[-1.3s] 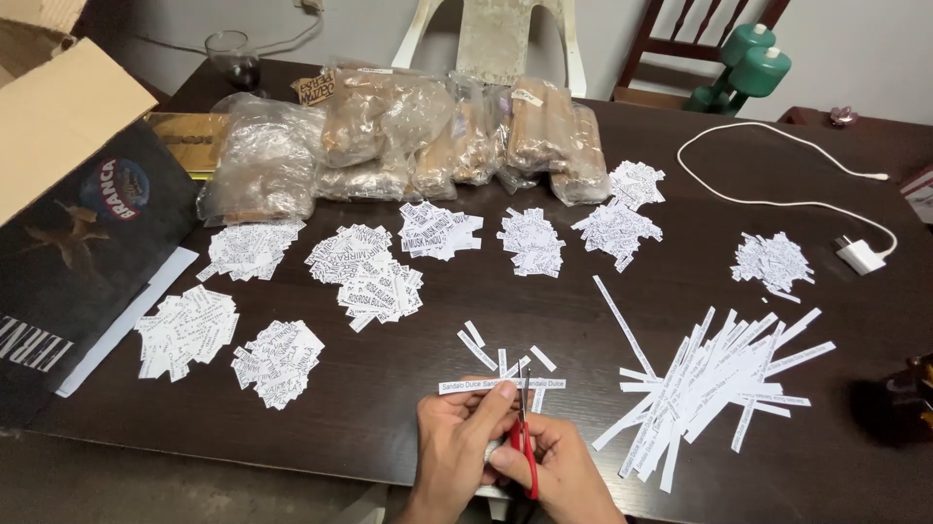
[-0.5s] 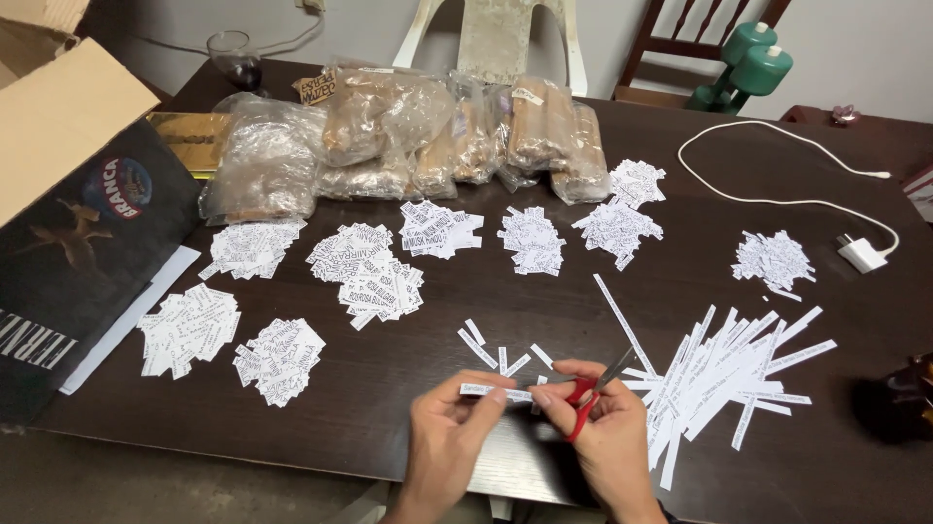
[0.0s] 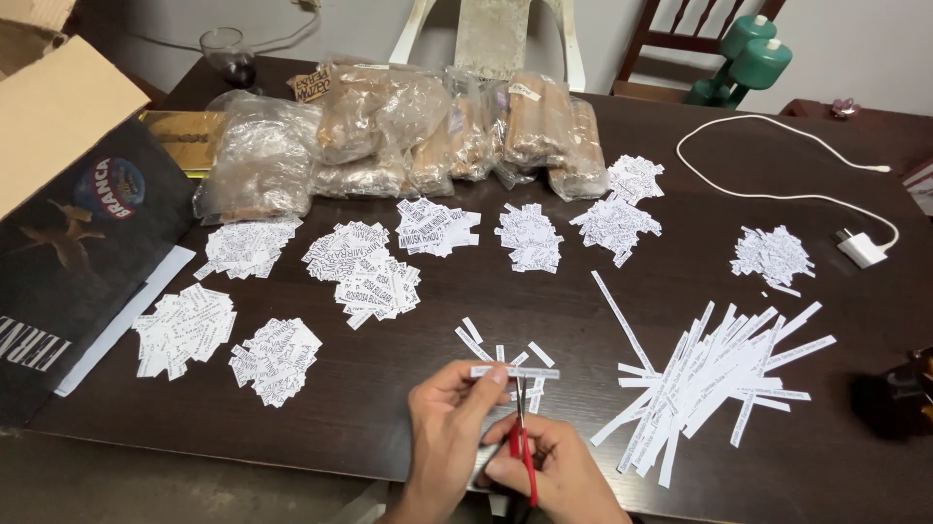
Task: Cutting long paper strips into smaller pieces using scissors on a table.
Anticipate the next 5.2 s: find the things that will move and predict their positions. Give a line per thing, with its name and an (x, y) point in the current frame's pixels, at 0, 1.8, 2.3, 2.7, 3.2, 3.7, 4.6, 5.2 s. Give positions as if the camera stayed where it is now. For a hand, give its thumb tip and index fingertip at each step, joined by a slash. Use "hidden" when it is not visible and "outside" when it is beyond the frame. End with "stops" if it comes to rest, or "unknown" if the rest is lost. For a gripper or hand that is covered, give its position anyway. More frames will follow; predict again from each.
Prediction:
red-handled scissors: (522, 434) hidden (695, 489) (674, 446) (634, 413) (550, 422) (577, 410) (601, 397)
long printed paper strip: (621, 320) (650, 352) (628, 308) (571, 283) (479, 383) (427, 359) (440, 372) (448, 385)
left hand: (502, 370)/(510, 374) (602, 316)/(615, 337) (556, 294)/(568, 311) (554, 296)/(548, 293) (511, 386)/(508, 383) (484, 357)/(494, 352) (492, 372)/(506, 371) (492, 386)/(505, 383)

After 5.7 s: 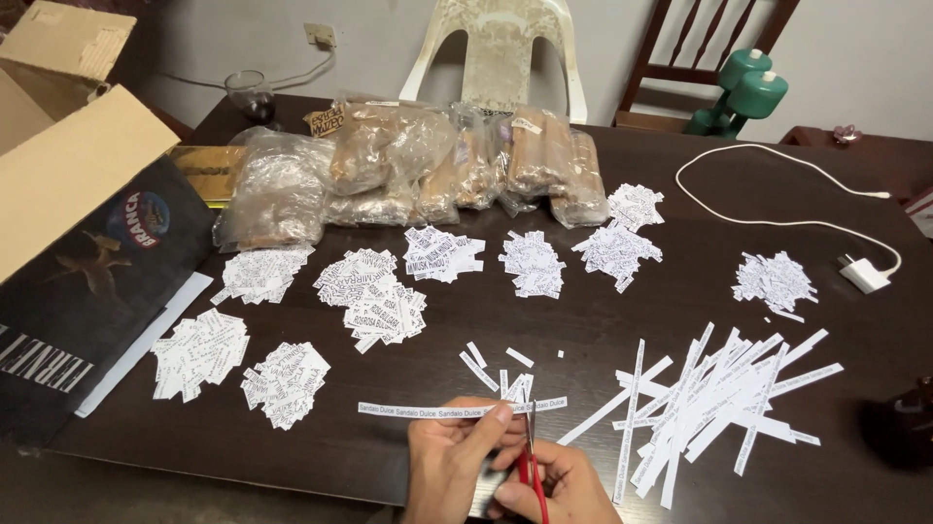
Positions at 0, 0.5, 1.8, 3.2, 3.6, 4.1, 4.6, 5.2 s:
red-handled scissors: (531, 458) (536, 454) (521, 454) (519, 456) (548, 448) (598, 416) (521, 459) (533, 461)
long printed paper strip: (459, 412) (437, 415) (473, 408) (494, 413) (475, 414) (499, 417) (511, 414) (486, 401)
left hand: (508, 409)/(517, 412) (504, 410)/(514, 415) (498, 407)/(508, 417) (499, 412)/(508, 423) (497, 413)/(507, 420) (481, 419)/(495, 417) (497, 413)/(506, 421) (494, 403)/(497, 425)
right hand: (495, 490)/(495, 473) (502, 468)/(503, 468) (490, 482)/(484, 470) (489, 487)/(483, 472) (516, 448)/(511, 441) (547, 417)/(556, 403) (488, 490)/(482, 475) (509, 480)/(494, 495)

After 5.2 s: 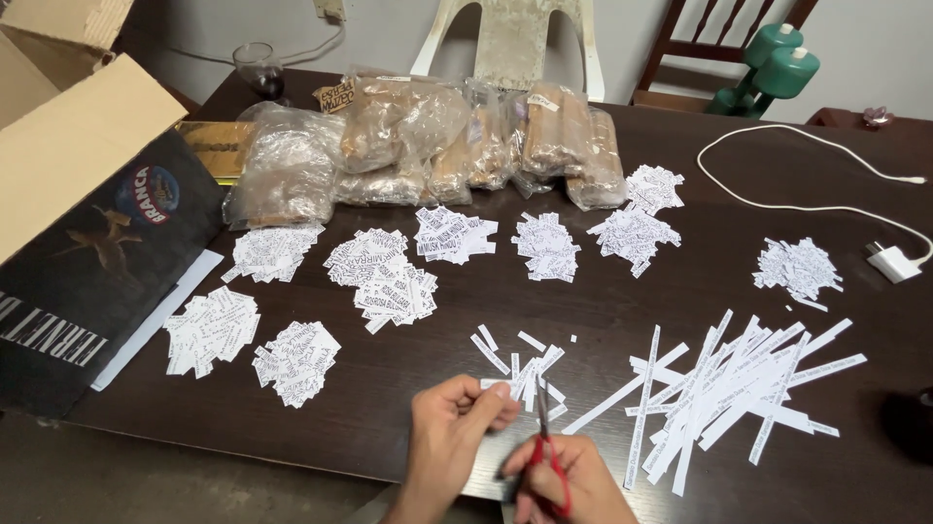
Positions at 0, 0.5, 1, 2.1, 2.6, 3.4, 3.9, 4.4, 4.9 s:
red-handled scissors: (544, 444) (643, 453) (696, 466) (829, 495) (751, 429) (650, 363) (611, 357) (524, 429) (528, 425)
long printed paper strip: (625, 389) (625, 389) (625, 389) (682, 382) (773, 386) (496, 358) (424, 371) (438, 377) (460, 387)
small pile of cut paper labels: (519, 361) (526, 360) (519, 340) (498, 348) stops
left hand: (506, 386)/(509, 408) (549, 442)/(573, 431) (565, 387)/(582, 348) (636, 328)/(633, 335) (678, 343)/(682, 335) (415, 360)/(398, 346) (492, 363)/(503, 382) (498, 366)/(511, 369) (506, 378)/(516, 381)
right hand: (519, 462)/(504, 476) (627, 517)/(599, 406) (662, 500)/(652, 424) (818, 506)/(742, 465) (684, 416)/(716, 383) (590, 362)/(602, 358) (552, 363)/(566, 349) (490, 466)/(492, 444) (494, 451)/(490, 440)

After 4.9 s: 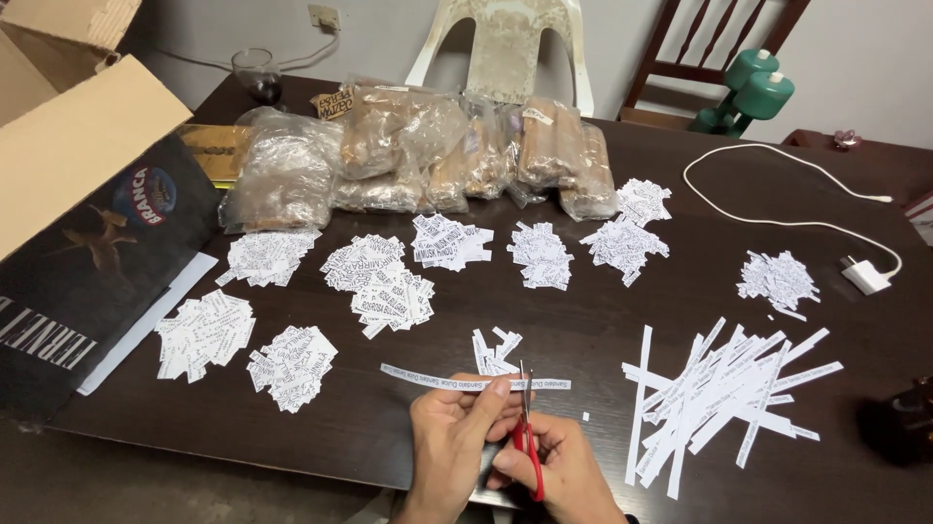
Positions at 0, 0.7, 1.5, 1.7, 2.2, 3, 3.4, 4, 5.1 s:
red-handled scissors: (526, 429) (600, 389) (517, 433) (547, 424) (589, 400) (511, 439) (575, 409) (528, 442) (521, 436)
long printed paper strip: (475, 384) (460, 384) (471, 383) (449, 385) (458, 382) (482, 391) (475, 404) (485, 375) (475, 392)
left hand: (505, 382)/(515, 385) (491, 388)/(502, 380) (500, 383)/(512, 402) (497, 386)/(509, 377) (470, 382)/(484, 376) (496, 392)/(510, 408) (501, 406)/(514, 400) (472, 382)/(481, 378) (481, 395)/(497, 385)
right hand: (494, 455)/(488, 444) (547, 389)/(560, 372) (485, 452)/(478, 449) (514, 417)/(505, 415) (542, 398)/(543, 388) (477, 457)/(474, 457) (524, 406)/(532, 387) (497, 451)/(488, 443) (493, 446)/(484, 449)

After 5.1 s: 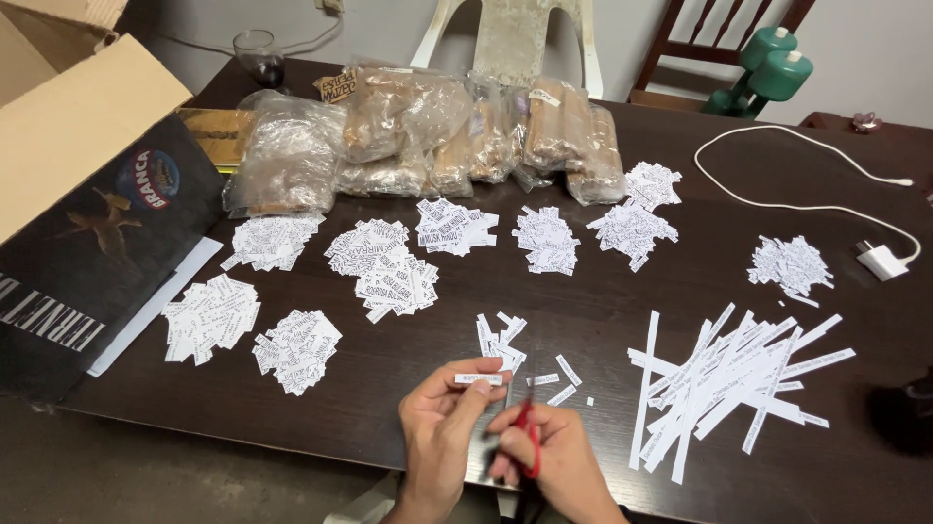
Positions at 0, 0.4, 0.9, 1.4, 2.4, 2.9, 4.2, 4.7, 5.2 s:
red-handled scissors: (526, 422) (576, 389) (587, 391) (718, 384) (709, 418) (721, 452) (625, 431) (556, 452) (564, 444)
long printed paper strip: (480, 378) (497, 399) (515, 401) (598, 344) (595, 337) hidden hidden hidden hidden
long printed paper strip: (644, 390) (644, 390) (644, 390) (644, 390) (644, 390) (644, 390) (500, 421) (470, 379) (482, 383)
left hand: (485, 381)/(502, 371) (503, 407)/(491, 411) (532, 407)/(526, 400) (595, 345)/(600, 342) (591, 336)/(585, 349) (643, 516)/(650, 441) (544, 427)/(541, 456) (510, 372)/(523, 383) (521, 379)/(530, 390)
right hand: (497, 432)/(489, 435) (522, 396)/(535, 361) (535, 399)/(549, 374) (679, 375)/(675, 369) (698, 408)/(656, 409) (694, 473)/(663, 410) (567, 438)/(573, 446) (516, 484)/(521, 466) (530, 463)/(533, 460)

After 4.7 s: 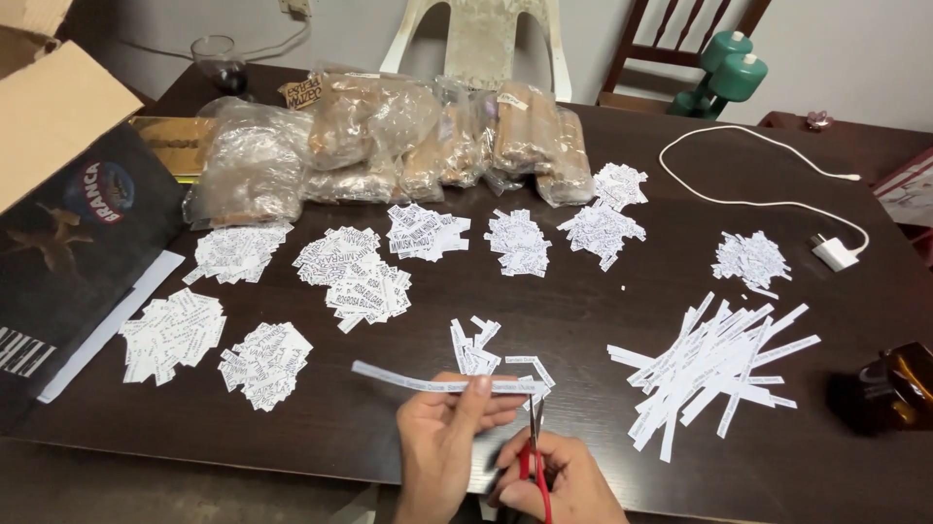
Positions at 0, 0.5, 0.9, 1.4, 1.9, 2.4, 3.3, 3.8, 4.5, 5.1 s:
red-handled scissors: (534, 454) (541, 446) (561, 438) (640, 399) (542, 436) (538, 424) (609, 383) (526, 426) (586, 386) (516, 437)
long printed paper strip: (445, 386) (457, 390) (478, 378) (502, 376) (460, 356) (480, 370) (466, 380) (480, 373) (468, 386) (482, 370)
left hand: (484, 378)/(498, 387) (495, 384)/(505, 394) (520, 376)/(531, 388) (556, 380)/(571, 386) (504, 352)/(516, 355) (519, 371)/(527, 378) (493, 373)/(506, 374) (506, 368)/(507, 373) (517, 383)/(526, 378) (500, 364)/(504, 368)
right hand: (495, 489)/(499, 471) (507, 468)/(511, 463) (527, 453)/(528, 454) (586, 396)/(600, 379) (513, 464)/(505, 447) (506, 443)/(500, 435) (559, 379)/(570, 367) (494, 449)/(490, 435) (532, 388)/(543, 367) (485, 462)/(479, 443)

